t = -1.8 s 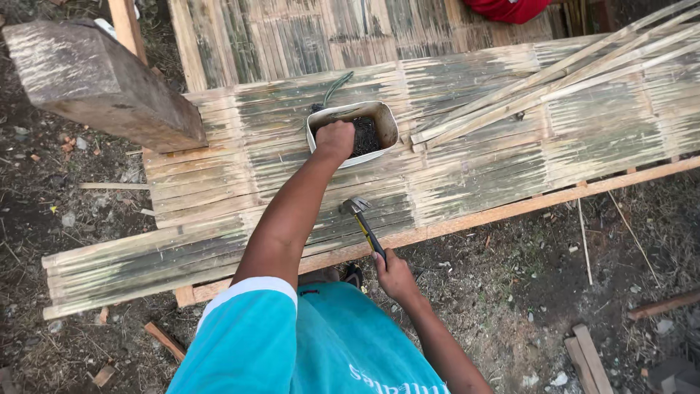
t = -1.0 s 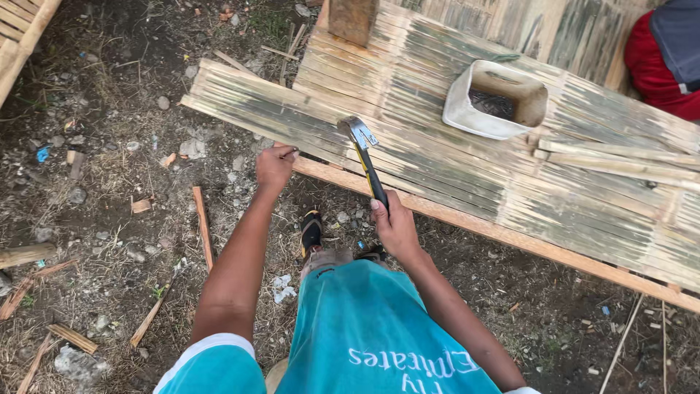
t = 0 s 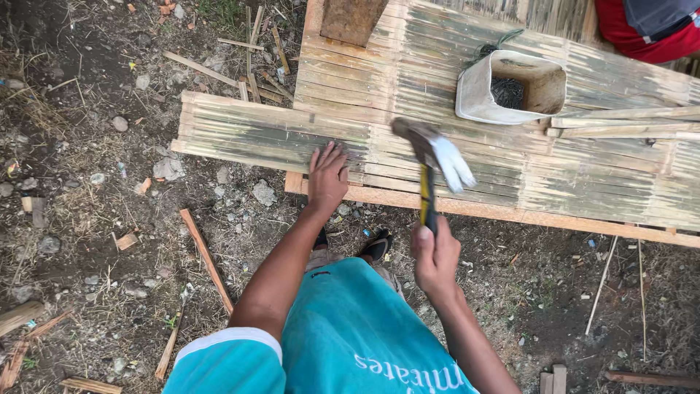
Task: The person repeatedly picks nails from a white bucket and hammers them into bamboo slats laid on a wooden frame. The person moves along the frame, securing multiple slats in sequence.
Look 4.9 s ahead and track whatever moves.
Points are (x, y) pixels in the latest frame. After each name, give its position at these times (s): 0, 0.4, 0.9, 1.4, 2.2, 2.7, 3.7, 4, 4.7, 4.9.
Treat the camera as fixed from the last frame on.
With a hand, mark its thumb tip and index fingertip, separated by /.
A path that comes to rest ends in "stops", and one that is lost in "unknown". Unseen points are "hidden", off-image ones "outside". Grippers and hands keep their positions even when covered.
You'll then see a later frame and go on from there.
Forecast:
claw hammer with yellow and black handle: (428, 181) (442, 150) (396, 185) (487, 182) (456, 176) (335, 176) (326, 169) (423, 170) (363, 181) (347, 161)
left hand: (347, 169)/(347, 157) (341, 177)/(342, 155) (326, 158)/(330, 143) (496, 118)/(502, 113) (462, 121)/(458, 115) (286, 159)/(291, 153) (287, 180)/(283, 157) (287, 179)/(285, 155) (278, 181)/(254, 140) (272, 176)/(258, 140)
right hand: (424, 234)/(418, 236) (434, 198)/(427, 205) (405, 220)/(407, 218) (493, 209)/(496, 218) (464, 200)/(467, 208) (353, 200)/(366, 192) (336, 193)/(350, 203) (396, 216)/(384, 202) (364, 204)/(359, 175) (364, 178)/(377, 173)

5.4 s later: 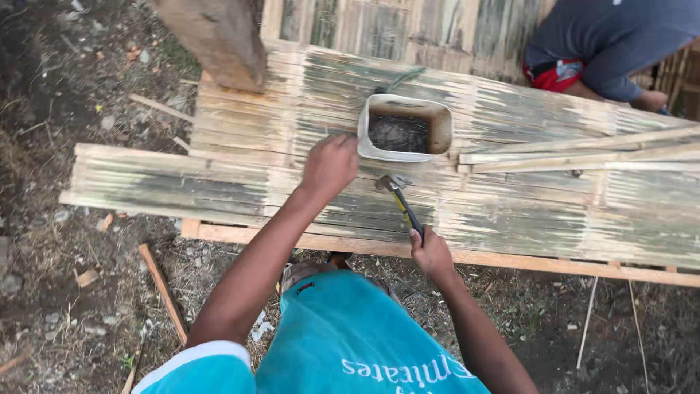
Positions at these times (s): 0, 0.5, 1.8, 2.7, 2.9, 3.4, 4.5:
claw hammer with yellow and black handle: (404, 206) (408, 200) (407, 254) (413, 249) (404, 271) (381, 261) (397, 229)
left hand: (350, 151)/(354, 145) (408, 130)/(409, 127) (370, 208)/(376, 211) (315, 216)/(336, 199) (318, 216)/(334, 200) (319, 218)/(332, 200) (323, 212)/(332, 201)
right hand: (411, 230)/(420, 238) (416, 224)/(422, 231) (396, 281)/(396, 284) (404, 295)/(403, 303) (392, 288)/(395, 285) (383, 281)/(391, 280) (393, 266)/(392, 278)

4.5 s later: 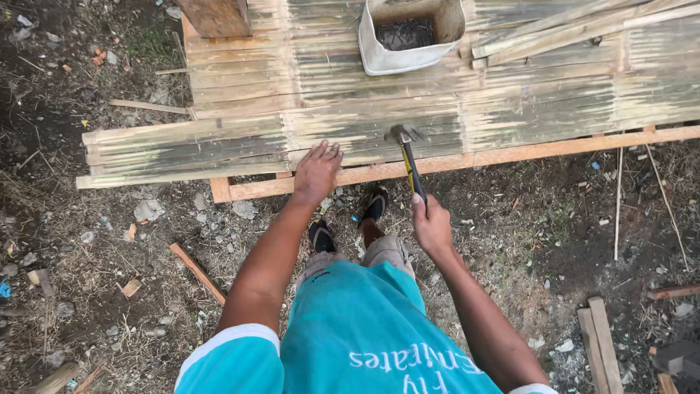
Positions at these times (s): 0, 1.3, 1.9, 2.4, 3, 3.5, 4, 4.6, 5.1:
claw hammer with yellow and black handle: (411, 164) (395, 153) (306, 177) (310, 191) (298, 168) (306, 136) (318, 130) (373, 154) (389, 165)
left hand: (333, 167)/(339, 154) (392, 37)/(386, 34) (255, 166)/(253, 161) (279, 171)/(279, 166) (281, 177)/(282, 171) (263, 181)/(267, 152) (263, 184)/(266, 154) (298, 152)/(299, 136) (403, 58)/(405, 55)
right hand: (415, 202)/(416, 215) (415, 177)/(423, 186) (328, 194)/(348, 212) (321, 214)/(338, 221) (311, 204)/(326, 213) (320, 187)/(328, 202) (326, 191)/(334, 202) (374, 187)/(382, 203) (393, 184)/(402, 190)

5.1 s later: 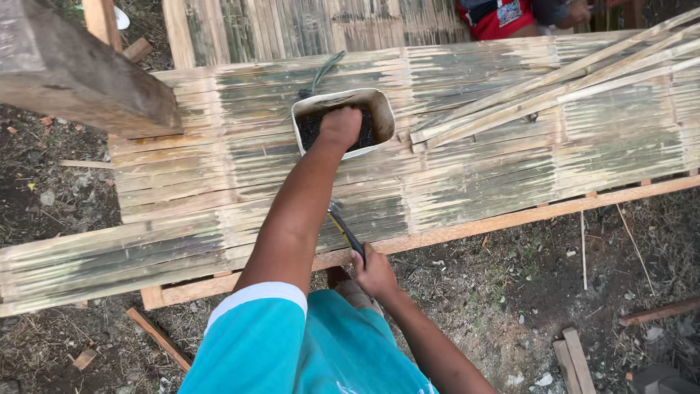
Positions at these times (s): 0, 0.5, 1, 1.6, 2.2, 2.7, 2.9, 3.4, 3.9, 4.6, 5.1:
claw hammer with yellow and black handle: (347, 230) (317, 234) (206, 235) (182, 288) (164, 273) (192, 292) (182, 282) (155, 265) (181, 259) (303, 253) (452, 253)
left hand: (353, 124)/(354, 121) (303, 155)/(304, 147) (154, 261)/(158, 251) (161, 259)/(162, 257) (163, 262)/(163, 257) (177, 266)/(173, 262) (180, 269)/(174, 266) (175, 270)/(171, 262) (167, 271)/(160, 248) (205, 269)/(198, 255) (370, 205)/(369, 182)
right hand: (352, 250)/(362, 254) (337, 257)/(351, 255) (241, 268)/(256, 274) (206, 295)/(231, 310) (201, 295)/(222, 310) (212, 307)/(237, 302) (216, 311)/(242, 316) (201, 323)/(221, 322) (207, 331)/(222, 317) (316, 269)/(330, 278) (441, 263)/(445, 279)

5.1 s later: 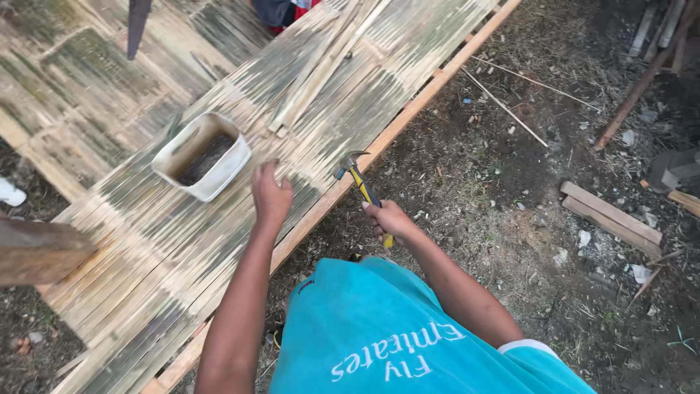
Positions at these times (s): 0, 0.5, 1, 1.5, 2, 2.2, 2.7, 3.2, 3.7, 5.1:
claw hammer with yellow and black handle: (363, 188) (445, 129) (412, 91) (364, 120) (388, 116) stops
white plastic bucket of nails: (201, 156) (266, 134) (224, 124) (211, 117) stops
bundle of loose bamboo slats: (328, 63) (328, 63) (328, 63) (328, 63) (388, 28) (395, 27) (410, 36) (412, 54) (399, 39) (381, 41)
single long bamboo slat: hidden hidden hidden hidden hidden hidden hidden hidden (409, 80) (381, 96)
left hand: (285, 180)/(276, 162) (279, 146)/(280, 143) (244, 156)/(246, 148) (288, 154)/(283, 147) (298, 146)/(292, 136) (297, 134)/(292, 123) (308, 139)/(306, 139) (319, 159)/(325, 162) (318, 162)/(325, 165) (355, 144)/(338, 137)
right hand: (363, 203)/(373, 214) (433, 149)/(440, 157) (425, 128)/(431, 130) (394, 127)/(390, 112) (387, 139)/(385, 132) (386, 140)/(385, 134) (350, 118)/(368, 126) (360, 112)/(362, 118) (388, 105)/(390, 115) (377, 99)/(361, 113)

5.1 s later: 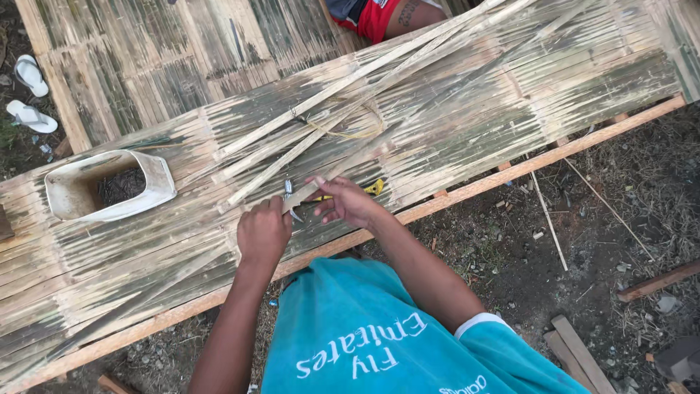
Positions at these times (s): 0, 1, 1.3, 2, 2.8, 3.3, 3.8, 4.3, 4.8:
claw hammer with yellow and black handle: (325, 196) (325, 196) (325, 196) (325, 196) (325, 196) (325, 196) (323, 223) (327, 219) (334, 217)
single long bamboo slat: (328, 177) (374, 231) (377, 227) (372, 224) (342, 233) (323, 236) (330, 267) stops
left hand: (291, 225)/(274, 212) (221, 312)/(220, 299) (237, 308)/(231, 283) (228, 289)/(231, 274) (259, 277)/(258, 266) (263, 275)/(265, 264) (215, 212)/(205, 191) (164, 204)/(169, 202) (250, 168)/(253, 158)
right hand: (322, 182)/(309, 185) (419, 215)/(408, 220) (404, 217)/(396, 230) (416, 204)/(414, 221) (416, 201)/(414, 217) (422, 207)/(434, 221) (344, 232)/(348, 210) (344, 232)/(353, 223) (344, 224)/(338, 213)

